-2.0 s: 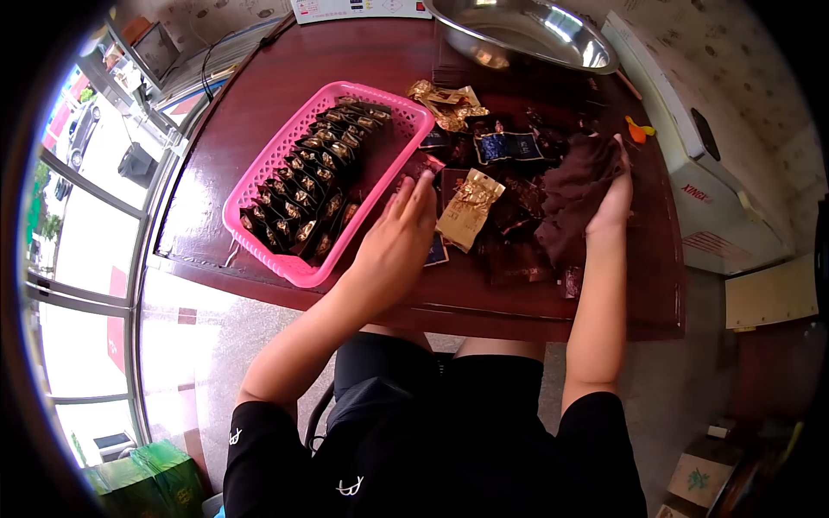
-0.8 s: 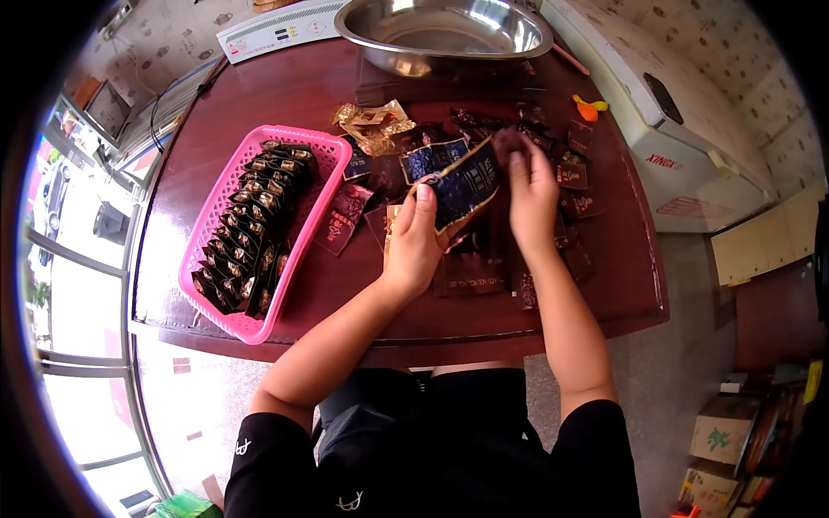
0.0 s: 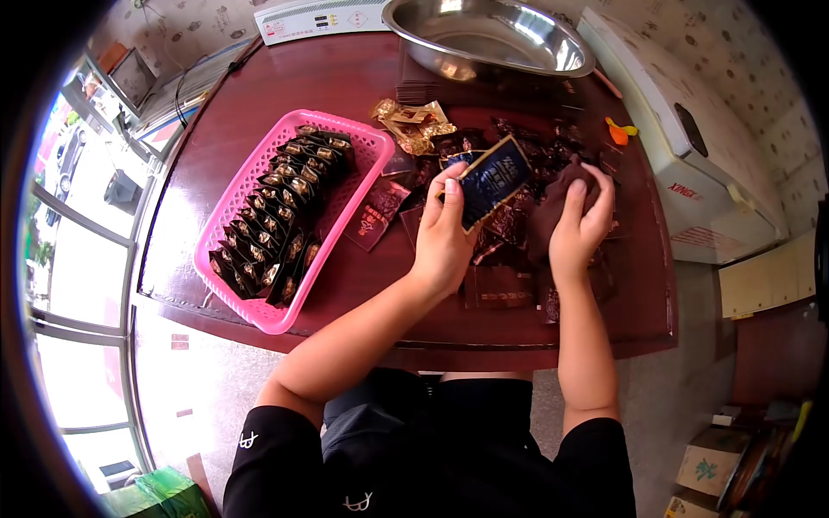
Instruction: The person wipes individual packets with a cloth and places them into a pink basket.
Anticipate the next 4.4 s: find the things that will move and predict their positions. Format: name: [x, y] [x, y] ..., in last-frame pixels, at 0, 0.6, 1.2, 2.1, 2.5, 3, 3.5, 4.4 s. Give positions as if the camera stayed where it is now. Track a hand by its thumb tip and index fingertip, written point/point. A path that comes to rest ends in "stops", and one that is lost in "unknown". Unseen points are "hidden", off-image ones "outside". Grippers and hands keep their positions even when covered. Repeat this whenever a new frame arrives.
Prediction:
dark brown cloth: [560, 201] [547, 199] [487, 203] [470, 200] [479, 205] [514, 251] [485, 196] [559, 169]
dark blue gold-edged packet: [491, 181] [489, 191] [493, 169] [506, 181] [516, 181] [515, 194] [496, 176] [508, 201]
left hand: [445, 178]/[468, 166] [446, 185]/[476, 175] [453, 173]/[464, 156] [446, 183]/[478, 171] [455, 184]/[481, 179] [474, 186]/[478, 171] [468, 193]/[495, 179] [485, 189]/[510, 181]
right hand: [572, 179]/[577, 166] [569, 181]/[573, 163] [467, 247]/[467, 227] [478, 233]/[465, 200] [490, 222]/[476, 190] [527, 186]/[526, 174] [488, 224]/[484, 185] [557, 184]/[564, 159]

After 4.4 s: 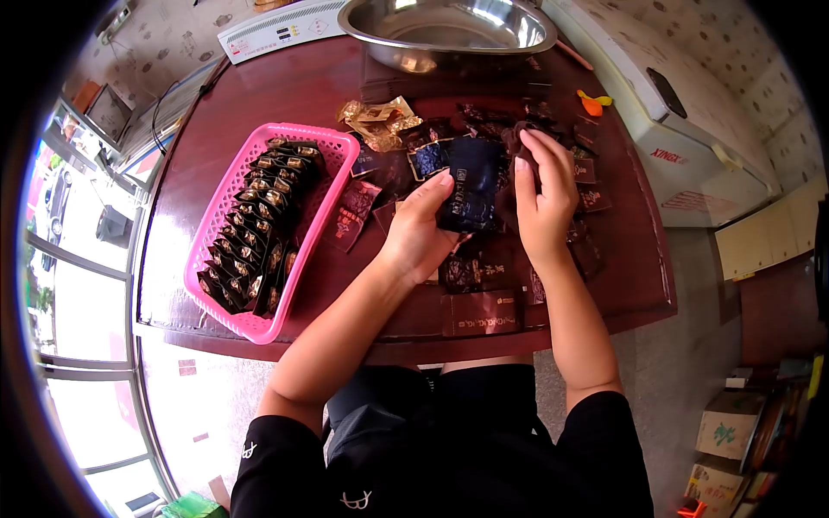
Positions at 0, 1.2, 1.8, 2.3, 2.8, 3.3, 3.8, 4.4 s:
dark brown cloth: [521, 145] [454, 207] [460, 227] [445, 223] [449, 219] [485, 190] [479, 194] [469, 159]
dark blue gold-edged packet: [471, 185] [440, 159] [290, 153] [301, 185] [299, 186] [303, 198] stops
dark blue gold-edged packet: [429, 158] [429, 158] [429, 158] [429, 158] [429, 158] [457, 149] [448, 183] [440, 190]
left hand: [448, 176]/[474, 165] [429, 169]/[443, 162] [289, 180]/[278, 170] [299, 210]/[284, 185] [299, 207]/[284, 181] [441, 161]/[435, 125] [458, 206]/[462, 181] [406, 174]/[447, 170]
right hand: [521, 160]/[524, 134] [461, 231]/[446, 215] [457, 241]/[430, 227] [453, 244]/[424, 233] [454, 237]/[427, 226] [479, 197]/[480, 164] [469, 199]/[464, 169] [449, 206]/[453, 160]

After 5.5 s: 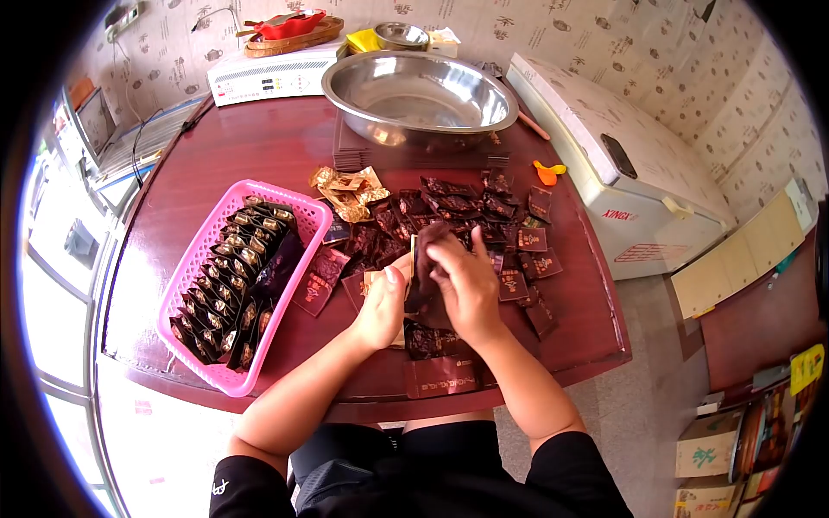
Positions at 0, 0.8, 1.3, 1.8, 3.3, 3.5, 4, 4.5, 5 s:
dark brown cloth: [431, 265] [458, 270] [416, 299] [436, 305] [437, 305] [423, 295] [420, 296] [417, 296] [427, 308]
dark blue gold-edged packet: [413, 265] [435, 282] [412, 253] [418, 260] [405, 256] [398, 249] [400, 252] [395, 255] [384, 250]
left hand: [384, 265]/[429, 247] [407, 264]/[448, 272] [369, 245]/[425, 251] [387, 249]/[425, 255] [375, 242]/[423, 236] [370, 242]/[420, 239] [369, 243]/[415, 236] [361, 240]/[407, 243] [376, 238]/[391, 241]
right hand: [436, 268]/[434, 245] [457, 252]/[449, 234] [408, 301]/[394, 283] [437, 266]/[433, 252] [426, 275]/[418, 265] [407, 306]/[394, 298] [406, 305]/[396, 292] [406, 293]/[404, 280] [410, 300]/[416, 285]

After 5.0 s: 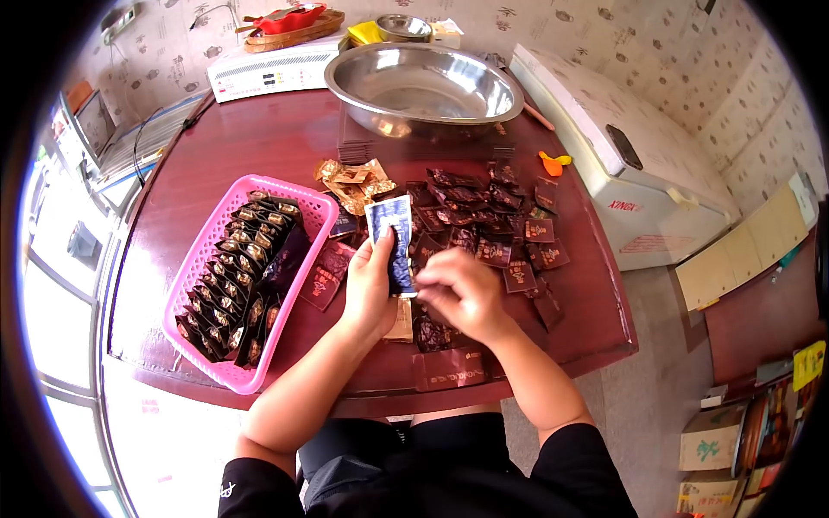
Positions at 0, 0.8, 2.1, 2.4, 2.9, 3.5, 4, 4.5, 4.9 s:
dark brown cloth: [437, 300] [434, 306] [494, 257] [434, 277] [421, 281] [421, 277] [421, 277] [426, 275] [444, 295]
dark blue gold-edged packet: [392, 242] [409, 253] [438, 253] [424, 239] [412, 241] [412, 235] [411, 234] [402, 234] [427, 253]
left hand: [384, 231]/[399, 233] [401, 241]/[415, 246] [430, 254]/[445, 241] [399, 246]/[425, 241] [386, 241]/[428, 235] [386, 239]/[430, 232] [387, 236]/[430, 230] [381, 230]/[409, 230] [413, 239]/[427, 255]
right hand: [419, 293]/[426, 278] [415, 302]/[416, 291] [499, 228]/[509, 221] [422, 276]/[421, 243] [421, 299]/[410, 288] [416, 296]/[409, 287] [416, 294]/[410, 286] [420, 299]/[414, 289] [436, 273]/[437, 262]

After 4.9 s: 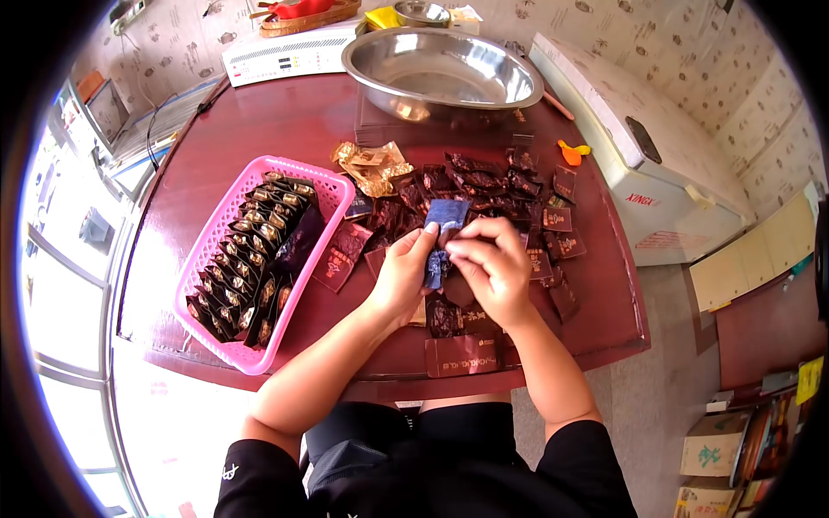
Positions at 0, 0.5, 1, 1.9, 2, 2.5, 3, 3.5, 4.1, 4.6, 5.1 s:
dark brown cloth: [460, 278] [454, 283] [464, 252] [464, 291] [463, 291] [455, 292] [443, 293] [449, 294] [475, 260] [513, 251] [457, 254]
dark blue gold-edged packet: [443, 236] [441, 235] [454, 243] [435, 199] [424, 224] [305, 193] [304, 218] [305, 236] stops
dark blue gold-edged packet: [359, 205] [359, 205] [359, 205] hidden hidden hidden hidden hidden [435, 208] [435, 195] [431, 216]
left hand: [430, 221]/[444, 238] [427, 221]/[440, 236] [448, 248]/[460, 216] [419, 217]/[400, 183] [415, 220]/[396, 164] [290, 205]/[291, 173] [300, 235]/[297, 208] [358, 250]/[352, 236] [423, 235]/[415, 239] [437, 197]/[433, 199] [415, 214]/[428, 213]
right hand: [453, 256]/[453, 244] [450, 266]/[451, 254] [445, 261]/[442, 243] [453, 239]/[466, 244] [450, 250]/[464, 248] [427, 282]/[436, 259] [419, 296]/[422, 269] [422, 292]/[430, 273] [454, 249]/[463, 238] [556, 210]/[559, 212] [460, 229]/[471, 190]

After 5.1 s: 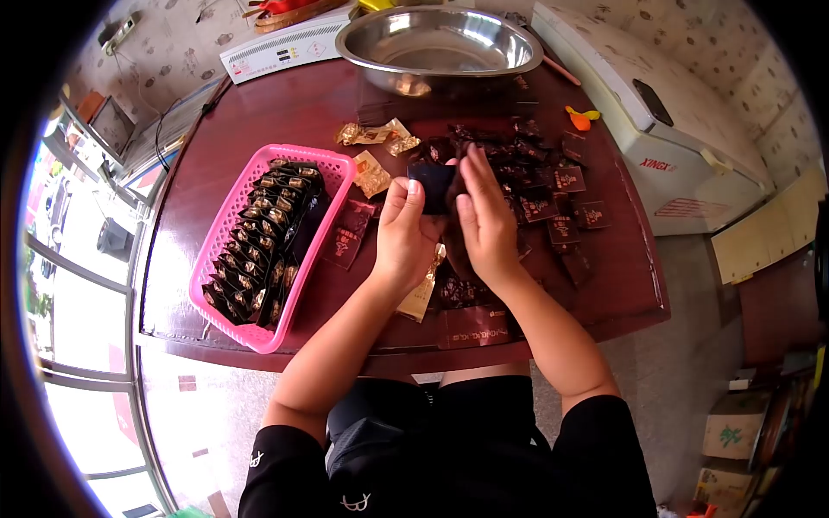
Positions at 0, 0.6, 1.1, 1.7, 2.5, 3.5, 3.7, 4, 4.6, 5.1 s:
dark brown cloth: [457, 220] [479, 241] [511, 205] [466, 182] [422, 199] [470, 191] [486, 213] [434, 246] [460, 233] [470, 217]
dark blue gold-edged packet: [431, 185] [441, 174] [448, 177] [468, 220] [442, 171] [445, 188] [448, 194] [421, 199] [448, 215] [445, 207]
left hand: [412, 183]/[425, 182] [399, 174]/[433, 161] [452, 201]/[450, 173] [473, 246]/[484, 222] [399, 183]/[441, 173] [440, 201]/[458, 191] [426, 195]/[446, 184] [406, 185]/[410, 159] [435, 202]/[469, 189] [417, 187]/[460, 181]
right hand: [459, 195]/[466, 155] [489, 182]/[485, 163] [514, 180]/[526, 147] [477, 201]/[463, 179] [424, 251]/[414, 204] [456, 201]/[460, 165] [492, 179]/[485, 164] [425, 244]/[422, 196] [462, 212]/[452, 192] [467, 205]/[465, 171]

